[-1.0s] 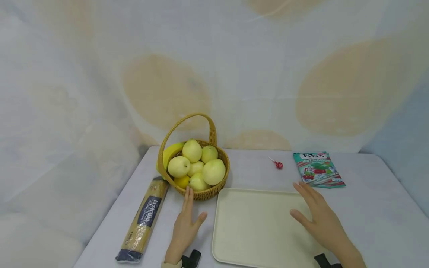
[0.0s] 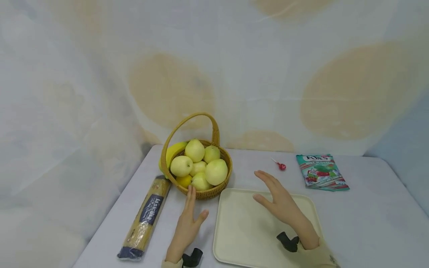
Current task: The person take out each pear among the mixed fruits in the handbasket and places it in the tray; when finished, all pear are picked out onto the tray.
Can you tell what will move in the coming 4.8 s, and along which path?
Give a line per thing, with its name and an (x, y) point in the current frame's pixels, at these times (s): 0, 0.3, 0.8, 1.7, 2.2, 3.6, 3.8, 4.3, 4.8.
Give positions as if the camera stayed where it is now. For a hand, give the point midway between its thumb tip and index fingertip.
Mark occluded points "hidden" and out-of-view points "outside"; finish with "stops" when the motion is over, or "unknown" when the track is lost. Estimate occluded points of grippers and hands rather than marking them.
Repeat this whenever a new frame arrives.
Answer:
pale yellow pear: (216, 172) (216, 172) (216, 172) (216, 172) (216, 172) (215, 172) (215, 172) (218, 172) (226, 173)
right hand: (256, 184) (252, 181) (240, 177) (227, 167) (222, 165) (212, 168) (212, 168) (217, 167) (225, 168)

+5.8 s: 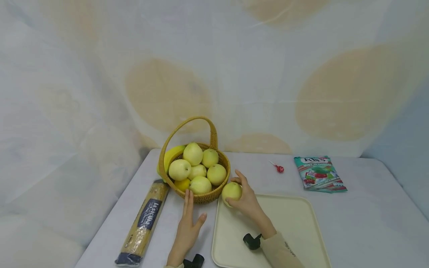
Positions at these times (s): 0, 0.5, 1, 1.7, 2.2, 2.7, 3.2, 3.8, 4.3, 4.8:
pale yellow pear: (232, 194) (231, 196) (231, 203) stops
pale yellow pear: (217, 175) (217, 175) (217, 175) (217, 175) (217, 175) (216, 174) (216, 174) (216, 172) (218, 170) (225, 169)
right hand: (232, 185) (228, 190) (228, 184) (223, 166) (216, 166) (215, 170) (212, 172) (212, 170) (215, 167) (222, 165)

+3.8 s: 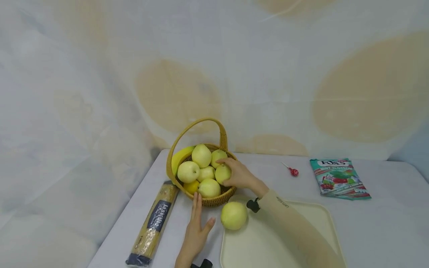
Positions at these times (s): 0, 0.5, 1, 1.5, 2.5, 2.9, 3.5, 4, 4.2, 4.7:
pale yellow pear: (225, 175) (226, 174) (233, 174) (253, 191) (260, 210) (264, 211) stops
right hand: (221, 172) (224, 170) (231, 168) (251, 183) (258, 203) (249, 200) (217, 198) (194, 197) (196, 196) (207, 179)

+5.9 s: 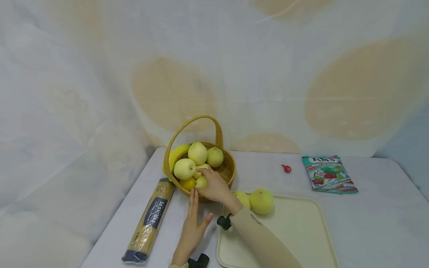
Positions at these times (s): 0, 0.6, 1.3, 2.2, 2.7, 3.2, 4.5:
pale yellow pear: (204, 185) (204, 181) (215, 173) (259, 170) (281, 180) (285, 193) (283, 202)
right hand: (198, 180) (199, 178) (213, 168) (260, 164) (283, 172) (286, 183) (283, 192)

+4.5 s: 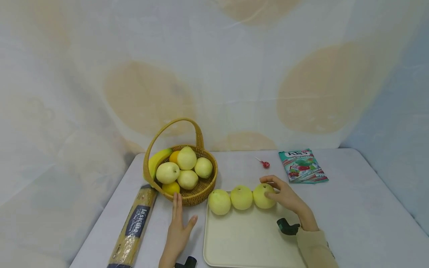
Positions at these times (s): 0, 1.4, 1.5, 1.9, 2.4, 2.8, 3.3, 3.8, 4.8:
right hand: (264, 187) (233, 175) (228, 175) (210, 164) (202, 163) (198, 162) (194, 157) (192, 154) (189, 152)

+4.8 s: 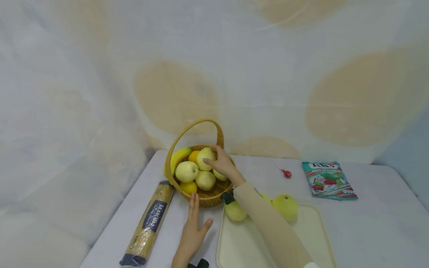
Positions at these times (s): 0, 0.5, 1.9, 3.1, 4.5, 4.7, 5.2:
pale yellow pear: (206, 159) (206, 159) (199, 171) (210, 157) (276, 160) (286, 163) (304, 175)
right hand: (208, 153) (208, 151) (194, 169) (208, 152) (277, 155) (287, 159) (306, 169)

